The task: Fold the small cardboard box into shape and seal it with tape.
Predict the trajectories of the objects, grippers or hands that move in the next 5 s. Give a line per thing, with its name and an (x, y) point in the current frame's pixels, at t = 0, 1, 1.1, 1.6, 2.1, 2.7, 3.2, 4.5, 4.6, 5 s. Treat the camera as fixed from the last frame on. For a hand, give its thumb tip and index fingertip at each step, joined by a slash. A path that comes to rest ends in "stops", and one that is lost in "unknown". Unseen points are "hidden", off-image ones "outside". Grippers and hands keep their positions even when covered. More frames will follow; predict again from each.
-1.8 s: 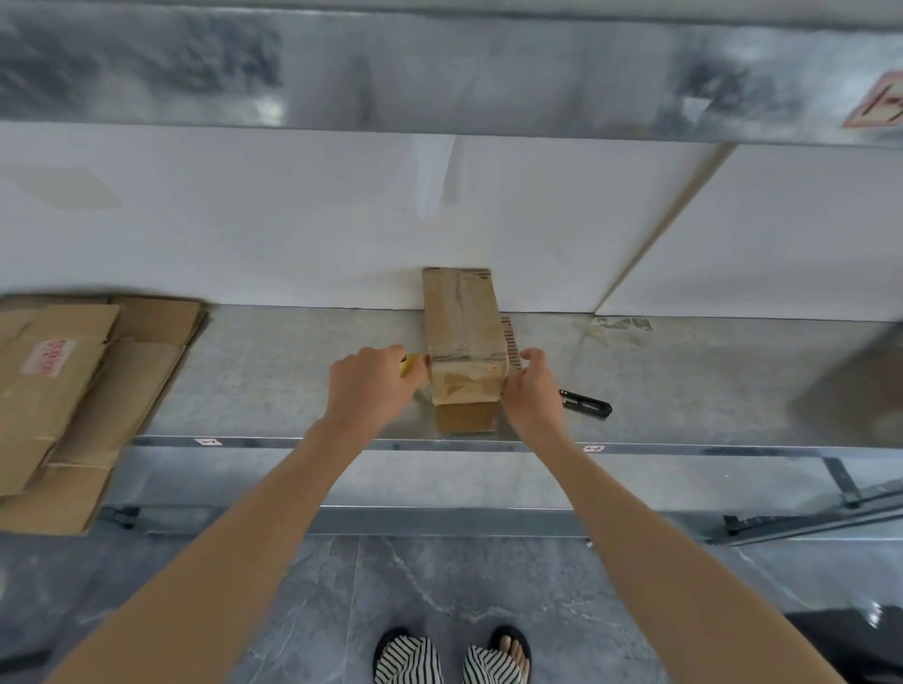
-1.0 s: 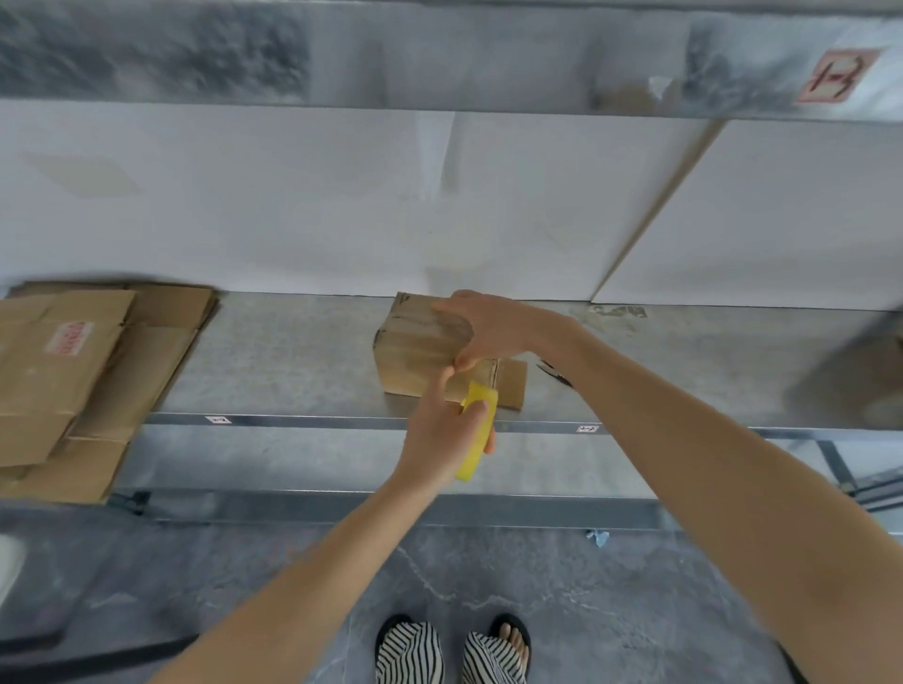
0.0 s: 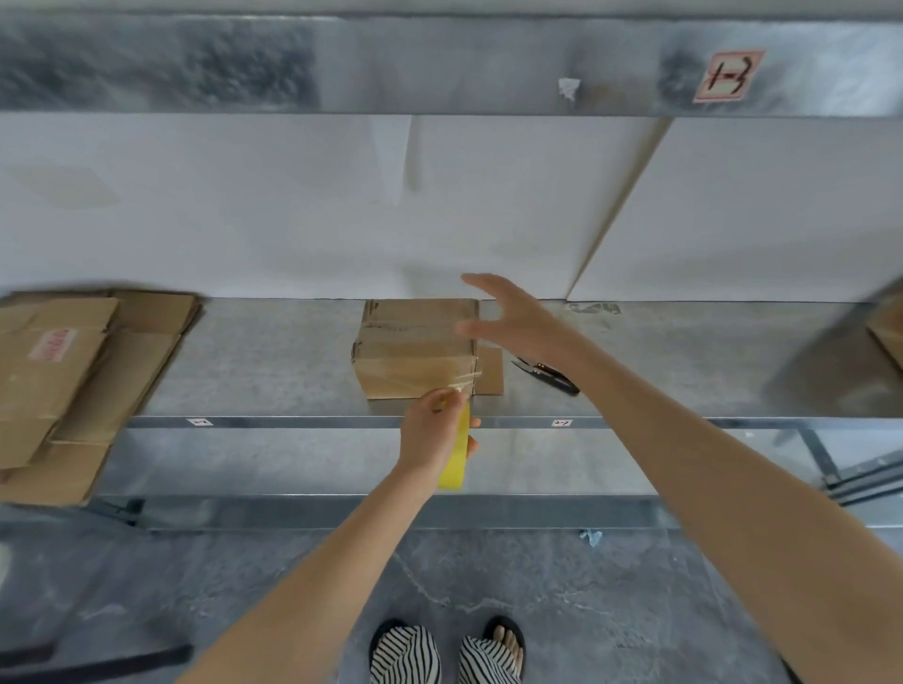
yellow tape roll: (454, 446) (448, 454) (447, 454) (446, 456) (447, 453) (424, 473) (415, 455) (285, 373) (289, 375) (299, 378)
black thread snips: (547, 375) (511, 394) (509, 396) (491, 399) (540, 376) (531, 374) stops
left hand: (466, 390)/(471, 396) (461, 405)/(468, 408) (459, 404)/(467, 406) (458, 409)/(469, 411) (458, 406)/(467, 407) (436, 426)/(442, 429) (429, 407)/(437, 411) (319, 359)/(333, 361) (326, 371)/(331, 353) (348, 397)/(335, 350)
right hand: (456, 327)/(461, 275) (510, 390)/(504, 398) (507, 396)/(503, 403) (488, 395)/(488, 409) (545, 378)/(543, 375) (460, 339)/(455, 300) (451, 368)/(454, 302) (419, 375)/(474, 313) (418, 383)/(475, 319) (422, 394)/(447, 312)

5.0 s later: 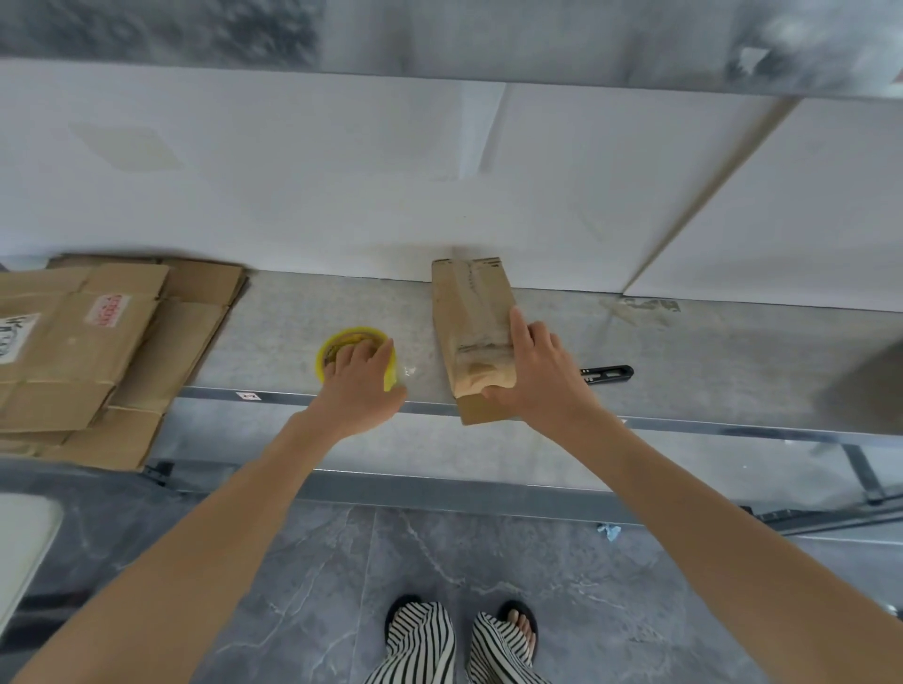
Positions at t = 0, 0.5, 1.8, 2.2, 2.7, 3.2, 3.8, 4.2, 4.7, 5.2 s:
small brown cardboard box: (474, 331) (480, 331) (493, 351) (508, 340) (540, 338) (532, 339) (529, 339) (536, 336) stops
yellow tape roll: (354, 360) (360, 365) (360, 365) (360, 365) (360, 365) (359, 365) (397, 354) (454, 332) (482, 351) (470, 357)
black thread snips: (604, 375) (604, 375) hidden (601, 362) (630, 356) (635, 362) (641, 369) stops
left hand: (400, 382)/(388, 333) (481, 361)/(474, 328) (480, 358)/(491, 273) (527, 331)/(491, 285) (557, 333)/(506, 293) (376, 389)/(364, 376) (402, 362)/(394, 378) (457, 360)/(448, 365) (483, 338)/(451, 363) (482, 329)/(440, 357)
right hand: (480, 385)/(511, 303) (501, 356)/(516, 326) (522, 370)/(513, 299) (603, 374)/(603, 331) (640, 373)/(633, 360) (550, 330)/(538, 307) (538, 394)/(547, 310) (494, 337)/(490, 294) (592, 311)/(596, 313) (637, 347)/(643, 352)

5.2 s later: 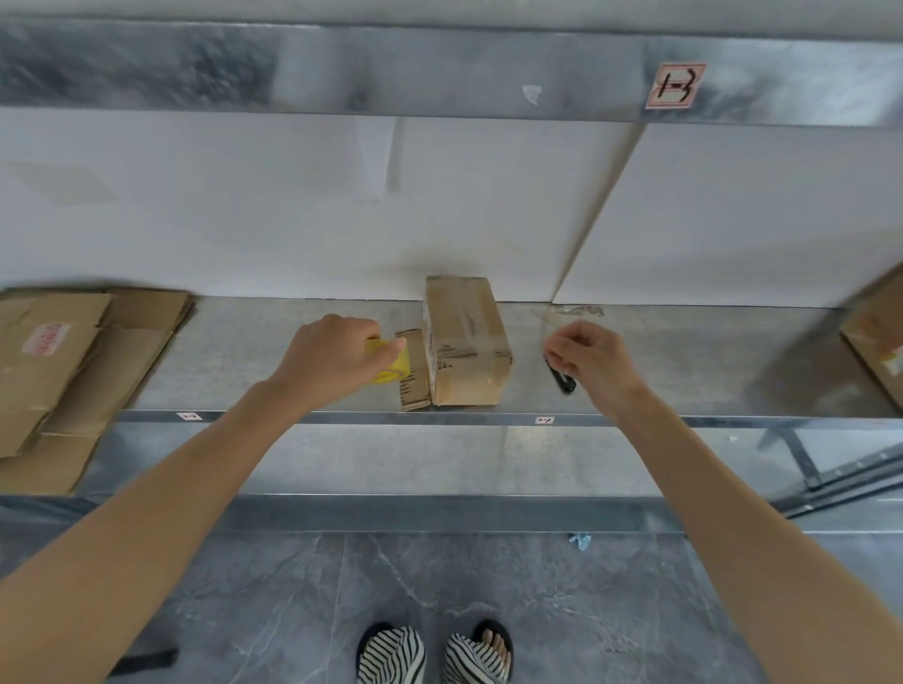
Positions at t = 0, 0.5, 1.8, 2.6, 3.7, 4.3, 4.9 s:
small brown cardboard box: (464, 343) (464, 343) (439, 345) (447, 340) stops
yellow tape roll: (385, 360) (413, 359) (435, 384) (438, 399) (417, 403) (416, 400) (427, 400)
black thread snips: (562, 378) (562, 378) (562, 378) (560, 359) (499, 419) (489, 399) (538, 372)
left hand: (399, 335)/(360, 362) (423, 349)/(397, 366) (437, 388)/(426, 402) (457, 384)/(438, 377) (449, 379)/(450, 379) (447, 375)/(450, 376) (454, 373)/(457, 374)
right hand: (548, 345)/(550, 348) (504, 341)/(499, 344) (450, 352)/(431, 296) (569, 373)/(583, 378) (495, 416)/(488, 422) (492, 403)/(487, 409) (541, 376)/(549, 368)

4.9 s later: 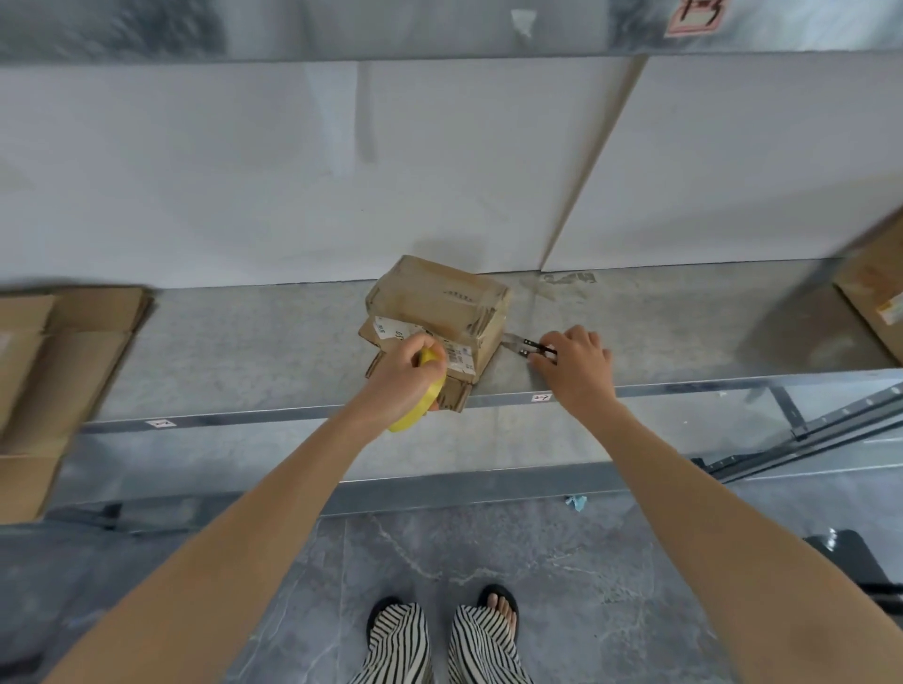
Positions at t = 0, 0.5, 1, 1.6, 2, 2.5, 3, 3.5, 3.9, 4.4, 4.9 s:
small brown cardboard box: (437, 322) (431, 321) (420, 318) (417, 318) (426, 318) (426, 324) (420, 323) (421, 323) (414, 315) (414, 323) (411, 315)
yellow tape roll: (419, 391) (402, 390) (341, 350) (281, 364) stops
left hand: (445, 358)/(449, 359) (434, 359)/(436, 358) (357, 323)/(363, 342) (309, 390)/(307, 343) (409, 305)/(397, 271) (376, 321)/(396, 295) (402, 321)/(398, 288) (422, 337)/(405, 309) (442, 332)/(404, 283) (380, 310)/(360, 290) (444, 328)/(431, 262)
right hand: (536, 352)/(543, 343) (459, 335)/(458, 290) (431, 334)/(448, 293) (393, 348)/(436, 301) (423, 322)/(429, 315) (454, 320)/(436, 305) (445, 319)/(436, 301) (422, 347)/(436, 306) (434, 315)/(446, 300) (475, 333)/(459, 336) (457, 302)/(443, 301)

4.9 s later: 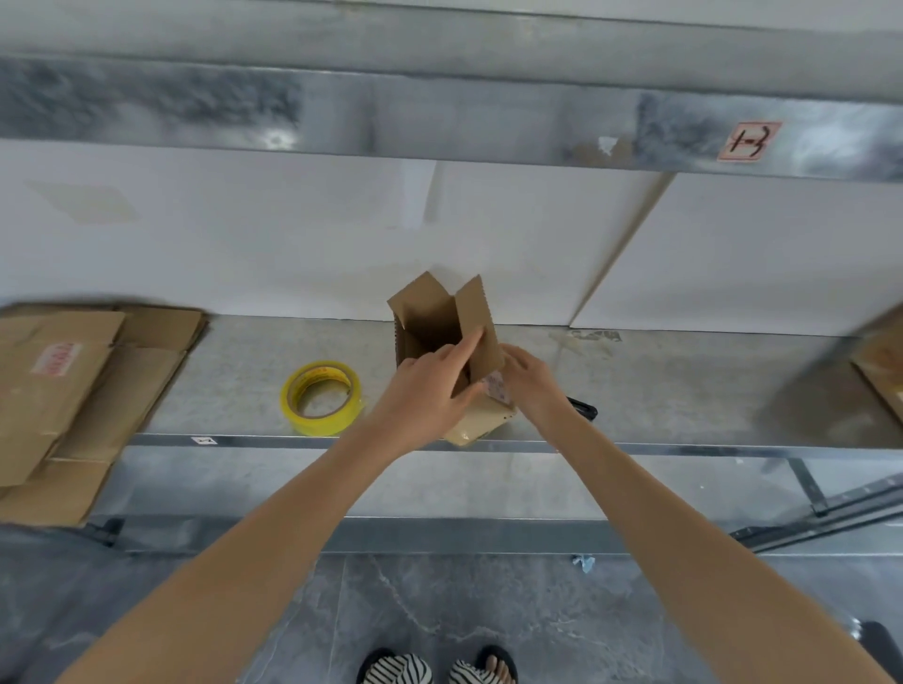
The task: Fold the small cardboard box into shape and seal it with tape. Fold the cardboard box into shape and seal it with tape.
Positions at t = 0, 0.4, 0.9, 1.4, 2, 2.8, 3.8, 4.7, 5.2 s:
small brown cardboard box: (454, 360) (469, 365) (473, 367) (482, 364) (543, 350) (773, 386) (857, 378) (869, 357) (841, 365)
left hand: (488, 374)/(479, 313) (490, 370)/(485, 332) (486, 425)/(465, 394) (480, 413)/(464, 417) (479, 370)/(477, 330) (748, 394)/(731, 355) (867, 418)/(837, 375) (902, 411)/(869, 359) (698, 370)/(670, 341)
right hand: (497, 351)/(482, 349) (525, 346)/(522, 307) (529, 361)/(525, 333) (529, 370)/(532, 339) (609, 378)/(603, 332) outside outside outside (831, 382)/(826, 341)

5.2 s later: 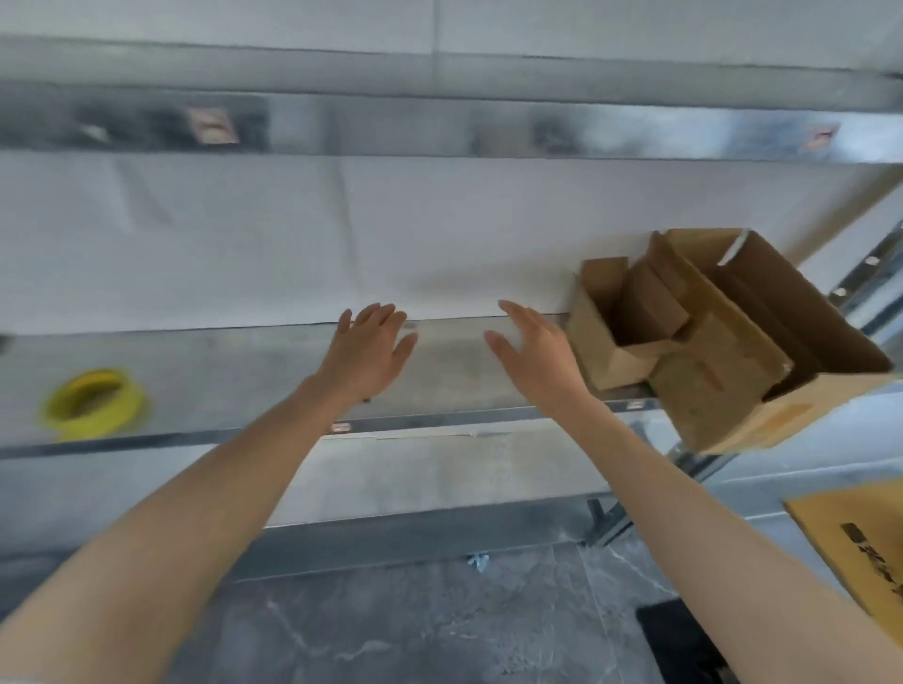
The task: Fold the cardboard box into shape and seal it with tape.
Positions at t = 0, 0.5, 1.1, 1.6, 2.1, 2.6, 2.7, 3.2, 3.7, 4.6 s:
larger cardboard box with white and red labels: outside outside outside outside outside outside outside (86, 282) (126, 312) (119, 325)
left hand: (410, 335)/(401, 314) outside outside outside outside outside outside (91, 291)/(55, 273) (94, 310)/(99, 299) (98, 296)/(130, 279)
right hand: (489, 331)/(501, 300) (86, 345)/(118, 313) outside outside outside outside outside/(54, 268) (190, 331)/(235, 259) (242, 293)/(240, 289) (168, 287)/(183, 278)

